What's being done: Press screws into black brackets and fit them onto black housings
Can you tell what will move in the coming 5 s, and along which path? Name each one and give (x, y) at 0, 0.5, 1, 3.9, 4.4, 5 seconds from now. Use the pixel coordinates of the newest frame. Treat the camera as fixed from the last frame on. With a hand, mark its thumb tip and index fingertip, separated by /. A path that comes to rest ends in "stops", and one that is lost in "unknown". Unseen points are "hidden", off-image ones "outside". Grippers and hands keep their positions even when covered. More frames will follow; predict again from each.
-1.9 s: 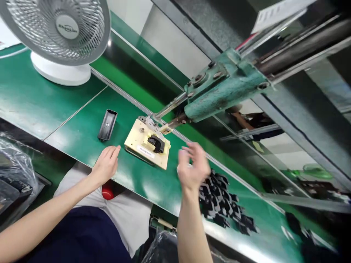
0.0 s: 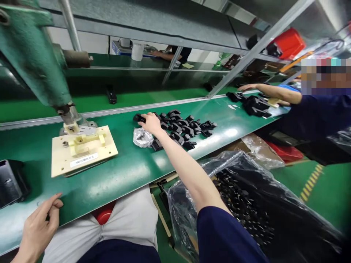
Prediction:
left hand: (52, 202)/(60, 194) (46, 202)/(57, 192) (44, 198)/(53, 184) outside unknown
right hand: (141, 121)/(143, 114) (125, 98)/(127, 96) unknown

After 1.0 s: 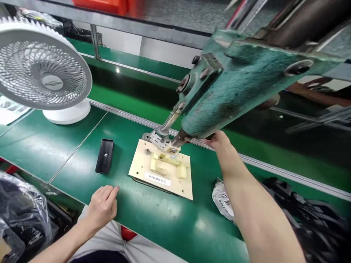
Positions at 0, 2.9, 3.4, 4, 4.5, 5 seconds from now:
left hand: (111, 193)/(121, 187) outside unknown

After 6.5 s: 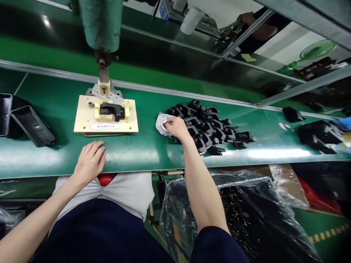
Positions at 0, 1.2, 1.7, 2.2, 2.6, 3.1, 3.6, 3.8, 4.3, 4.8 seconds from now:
small metal screw: hidden (136, 155) (115, 162) (109, 164) (104, 156) (102, 156) (103, 97) (105, 93) stops
left hand: (105, 152)/(107, 148) (118, 158)/(125, 158) (113, 163)/(120, 160) (106, 167)/(114, 156) (103, 151)/(99, 144) (102, 154)/(97, 145) (98, 95)/(98, 86) (102, 94)/(101, 84) (107, 90)/(100, 75) (107, 89)/(99, 71)
right hand: (166, 123)/(163, 125) (137, 153)/(136, 156) (119, 163)/(120, 173) (114, 168)/(116, 175) (106, 158)/(105, 160) (103, 157)/(103, 161) (106, 95)/(104, 100) (107, 94)/(105, 98) (107, 91)/(105, 96) (109, 89)/(108, 96)

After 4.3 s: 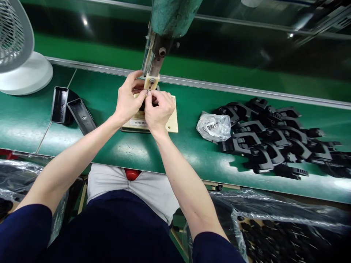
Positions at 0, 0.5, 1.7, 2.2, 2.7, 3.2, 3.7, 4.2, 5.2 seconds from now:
black rectangular housing: (82, 116) (82, 116) (82, 116) (82, 116) (82, 116) (83, 120) (95, 143) (97, 168) (110, 185)
black clamp bracket: (144, 105) (144, 105) (144, 105) (144, 105) (144, 105) (166, 98) (191, 141) (194, 162) (121, 167)
black knob with threaded stem: (163, 110) (163, 110) (163, 110) (163, 110) (163, 110) (173, 108) (182, 152) (181, 168) hidden
left hand: (150, 88)/(144, 73) (150, 88)/(144, 68) (142, 96)/(143, 73) (133, 111)/(136, 89) (82, 134)/(77, 127) (86, 119)/(87, 120) (88, 133)/(99, 131) (86, 159)/(102, 149) (109, 155)/(113, 175)

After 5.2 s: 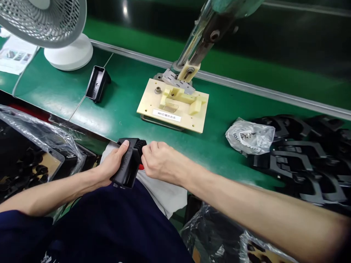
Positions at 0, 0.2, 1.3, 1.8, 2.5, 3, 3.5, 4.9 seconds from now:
black rectangular housing: (127, 162) (146, 152) (279, 83) (288, 69) stops
black rectangular housing: (97, 83) (97, 83) (97, 83) (97, 83) (94, 97) (110, 122) (118, 143) (134, 151)
black clamp bracket: (140, 150) (142, 148) (312, 84) (308, 73) stops
black clamp bracket with knob: hidden hidden hidden hidden outside (343, 144) (249, 154) (158, 146)
right hand: (149, 152)/(150, 163) (148, 155)/(150, 161) (301, 73)/(290, 87) outside outside (332, 148)/(336, 144) (247, 156)/(226, 151) (144, 144)/(168, 127)

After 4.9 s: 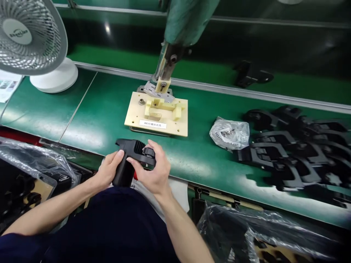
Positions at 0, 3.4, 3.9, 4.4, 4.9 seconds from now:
black rectangular housing: (125, 162) hidden (225, 71) (225, 71) hidden
black clamp bracket: hidden (25, 196) (42, 190) (70, 180) (122, 181)
black knob with threaded stem: hidden hidden outside (141, 215) (148, 208)
left hand: (126, 149)/(128, 159) (33, 184)/(29, 185) unknown

